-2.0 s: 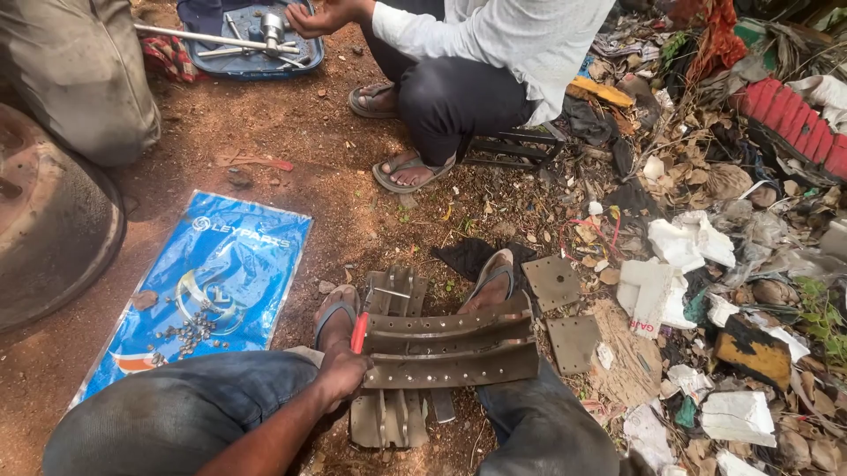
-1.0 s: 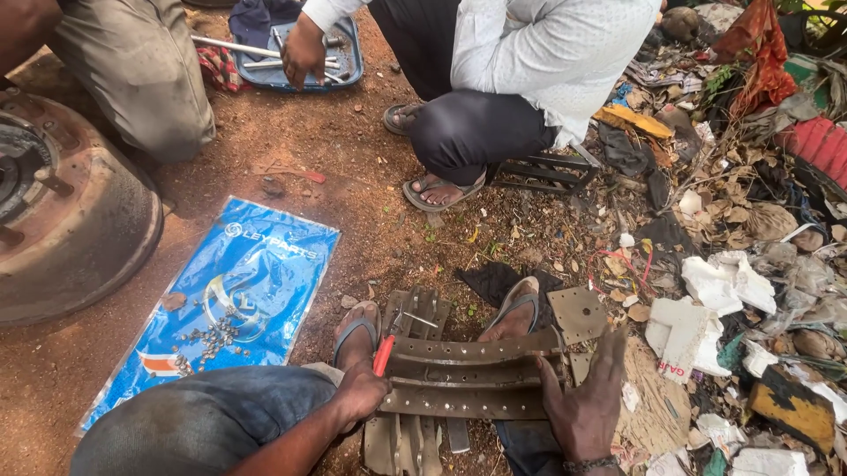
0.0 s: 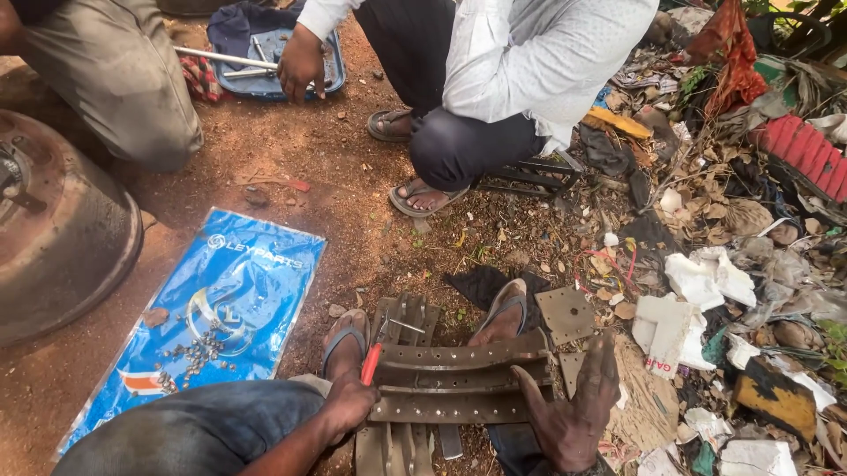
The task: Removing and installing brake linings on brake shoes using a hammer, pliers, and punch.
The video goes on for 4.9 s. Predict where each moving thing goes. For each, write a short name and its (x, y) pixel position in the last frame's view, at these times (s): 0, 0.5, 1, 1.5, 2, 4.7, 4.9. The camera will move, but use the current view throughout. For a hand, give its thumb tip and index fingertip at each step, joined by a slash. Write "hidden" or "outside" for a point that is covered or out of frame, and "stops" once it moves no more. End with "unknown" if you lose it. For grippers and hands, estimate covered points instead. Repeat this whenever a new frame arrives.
curved metal brake shoe: (458, 381) (461, 383) (461, 383) (455, 386) (457, 391) (477, 400) (479, 403)
red-handled pliers: (373, 358) (373, 358) (370, 358) (358, 357) (354, 353) (377, 378) (380, 381)
thin steel punch: (406, 325) (406, 325) (399, 322) (382, 316) (372, 309) (400, 328) (405, 332)
left hand: (376, 392)/(367, 383) (376, 395)/(370, 397) (378, 400)/(371, 393) (375, 395)/(374, 389) (370, 382)/(364, 379) (389, 408)/(373, 392) (391, 410)/(368, 388)
right hand: (515, 377)/(590, 341) (519, 390)/(558, 366) (552, 395)/(553, 362) (544, 396)/(547, 367) (550, 398)/(557, 363) outside (625, 401)/(626, 397)

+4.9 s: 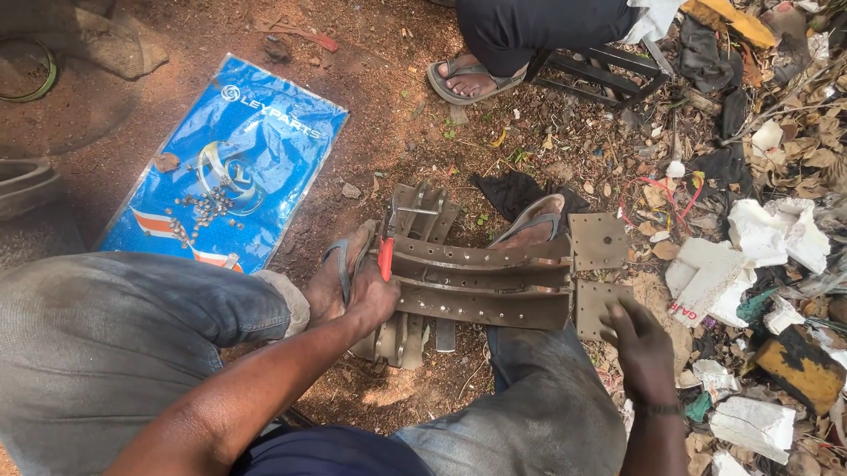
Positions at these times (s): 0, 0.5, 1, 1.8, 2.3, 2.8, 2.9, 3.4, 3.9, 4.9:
curved metal brake shoe: (479, 282) (477, 281) (488, 274) (510, 297) stops
red-handled pliers: (386, 253) (387, 253) (418, 229) (382, 295) (393, 290) (400, 290) stops
thin steel punch: (417, 210) (419, 213) (465, 212) (421, 295) (429, 294) (437, 297) stops
sledge hammer with steel handle: hidden hidden hidden hidden hidden (726, 447) (633, 380) (536, 346) (513, 324) (490, 306)
left hand: (393, 279)/(374, 258) (391, 281)/(377, 264) (399, 265)/(393, 255) (351, 314)/(347, 284) (368, 305)/(356, 274) (370, 297)/(365, 267) (369, 293)/(369, 262) (370, 290)/(400, 243) (371, 288)/(404, 245) (366, 300)/(371, 272)
right hand: (626, 306)/(627, 304) (553, 295)/(560, 288) (564, 320)/(578, 287) outside outside (717, 421)/(724, 416) (568, 366)/(585, 349) (496, 345)/(510, 328) (477, 338)/(492, 316) (464, 337)/(474, 342)

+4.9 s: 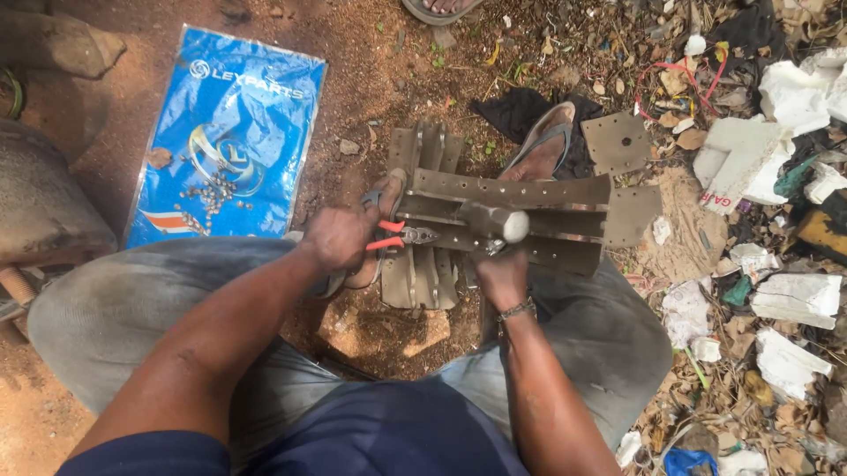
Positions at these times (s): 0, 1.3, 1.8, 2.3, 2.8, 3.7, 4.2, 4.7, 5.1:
red-handled pliers: (400, 235) (415, 234) (414, 235) (415, 240) (418, 243) (433, 240) stops
thin steel punch: (435, 235) (451, 228) (451, 230) (451, 239) (453, 243) (470, 233) stops
sledge hammer with steel handle: (491, 230) (506, 233) (512, 238) (533, 245) (501, 243) (513, 246) (516, 249) (514, 247) (561, 269)
left hand: (362, 250)/(362, 221) (371, 247)/(375, 220) (375, 247)/(377, 218) (379, 248)/(386, 188) (378, 253)/(385, 229) (391, 256)/(391, 238) stops
right hand: (470, 266)/(481, 269) (487, 260)/(493, 262) (487, 256)/(504, 234) (499, 269)/(523, 247) (482, 280)/(493, 283) (492, 268)/(503, 260) (495, 271)/(508, 257) (495, 272)/(508, 259) (506, 272)/(525, 250)

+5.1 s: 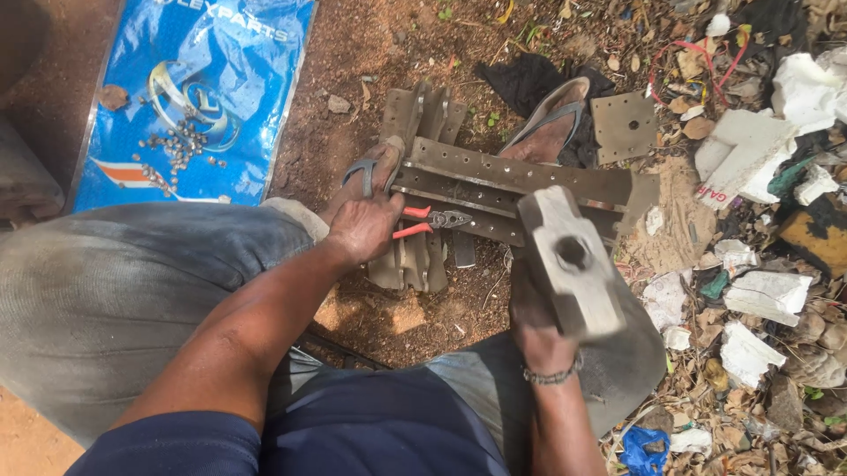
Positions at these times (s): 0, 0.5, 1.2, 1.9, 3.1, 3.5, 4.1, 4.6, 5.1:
red-handled pliers: (431, 221) (425, 220) (424, 220) (423, 229) (441, 229) (443, 228) (443, 234) (433, 256) (441, 196)
thin steel punch: (468, 218) (461, 217) (463, 215) hidden (479, 223) (481, 221) (481, 233) (483, 213) (486, 192)
sledge hammer with steel handle: (566, 264) (495, 229) (510, 234) (475, 248) (538, 237) (533, 237) (560, 250) (503, 273) (567, 278)
left hand: (376, 235)/(381, 219) (375, 240)/(382, 221) (380, 235)/(383, 217) (377, 239)/(383, 227) (393, 244)/(400, 226) (397, 244)/(401, 224) (395, 235)/(403, 220) (390, 243)/(397, 227) (406, 214)/(400, 187)
right hand: (508, 263)/(531, 242) (475, 265)/(489, 246) (488, 257)/(502, 244) (467, 287)/(477, 285) (502, 253)/(515, 243) (498, 255)/(510, 246) (510, 261)/(552, 236) (484, 280)/(496, 284) (517, 275)/(557, 254)

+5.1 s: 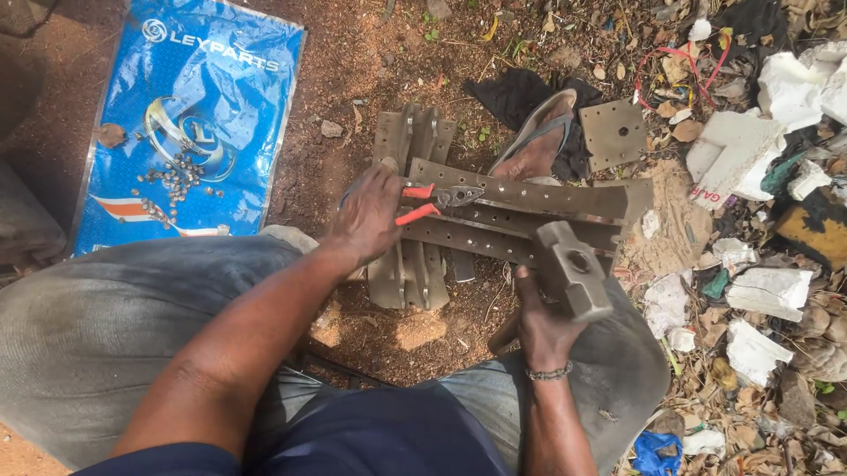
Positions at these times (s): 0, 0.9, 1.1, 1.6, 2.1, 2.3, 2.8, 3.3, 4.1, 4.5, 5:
curved metal brake shoe: (510, 216) (514, 222) (489, 226) (454, 220) (452, 219) (455, 223) (440, 192) stops
red-handled pliers: (435, 200) (425, 220) (408, 222) (394, 225) (392, 250) (393, 249) (382, 235) (380, 231) (379, 230) (370, 219) (377, 226)
thin steel punch: (480, 193) (469, 229) (453, 230) (435, 231) (428, 235) (429, 234) (418, 220) (416, 217) (415, 214) (413, 210) (412, 205)
sledge hammer with steel handle: (565, 278) (617, 264) (592, 253) (565, 243) (564, 246) (553, 245) (800, 349) (779, 415) (520, 259) (425, 242) (517, 231)
left hand: (401, 219)/(394, 192) (374, 225)/(387, 195) (353, 226)/(367, 201) (349, 233)/(349, 203) (375, 284)/(350, 255) (362, 279)/(348, 255) (379, 264)/(348, 245) (355, 262)/(338, 238) (366, 256)/(335, 242) (344, 263)/(337, 248) (346, 258)/(334, 240)
right hand: (515, 276)/(554, 253) (576, 252)/(616, 234) (559, 246)/(596, 224) (528, 240)/(554, 213) (526, 250)/(555, 230) (522, 248)/(550, 230) (746, 337)/(749, 320) (771, 412)/(753, 393) (515, 307)/(493, 310) (437, 280)/(434, 290) (501, 278)/(479, 279)

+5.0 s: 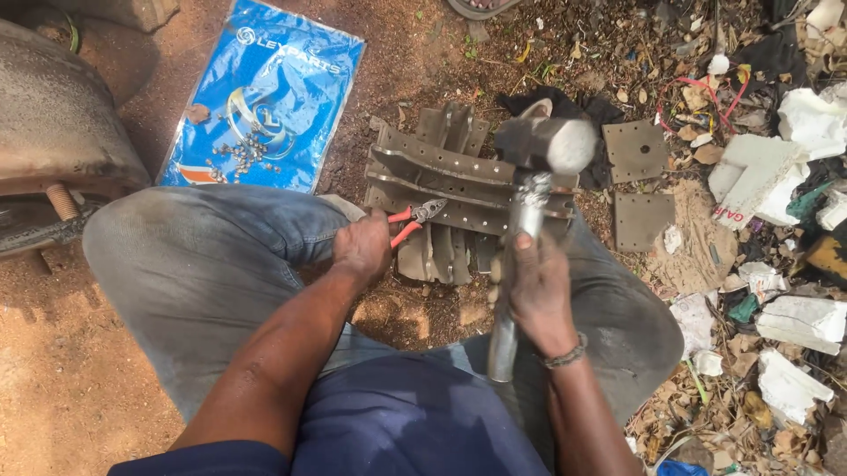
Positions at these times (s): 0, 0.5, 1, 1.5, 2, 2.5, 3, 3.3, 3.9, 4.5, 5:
red-handled pliers: (412, 218) (434, 215) (421, 215) (424, 217) (421, 222) (419, 217) (432, 201) (455, 129) (447, 145) stops
thin steel punch: (443, 202) (473, 202) (453, 197) (454, 200) (453, 198) (451, 196) (462, 177) (498, 123) (478, 159) (483, 167) (476, 168)
sledge hammer with steel handle: (532, 198) (511, 218) (506, 230) (510, 215) (464, 226) (523, 226) (522, 217) (548, 214) (585, 216) (548, 210) (667, 200)
left hand: (381, 243)/(373, 227) (390, 244)/(384, 221) (393, 246)/(387, 227) (389, 246)/(387, 225) (385, 248)/(386, 232) (393, 245)/(390, 227) (404, 236)/(397, 210) (400, 156)/(402, 133) (418, 145)/(425, 123) (416, 132)/(423, 126) (415, 134)/(427, 128)
right hand: (516, 236)/(498, 246) (510, 244)/(490, 262) (513, 249)/(490, 267) (516, 244)/(493, 262) (471, 257)/(462, 269) (528, 244)/(501, 261) (525, 243)/(499, 259) (539, 246)/(517, 256) (531, 255)/(537, 243) (550, 217)/(526, 235) (616, 202)/(579, 197)

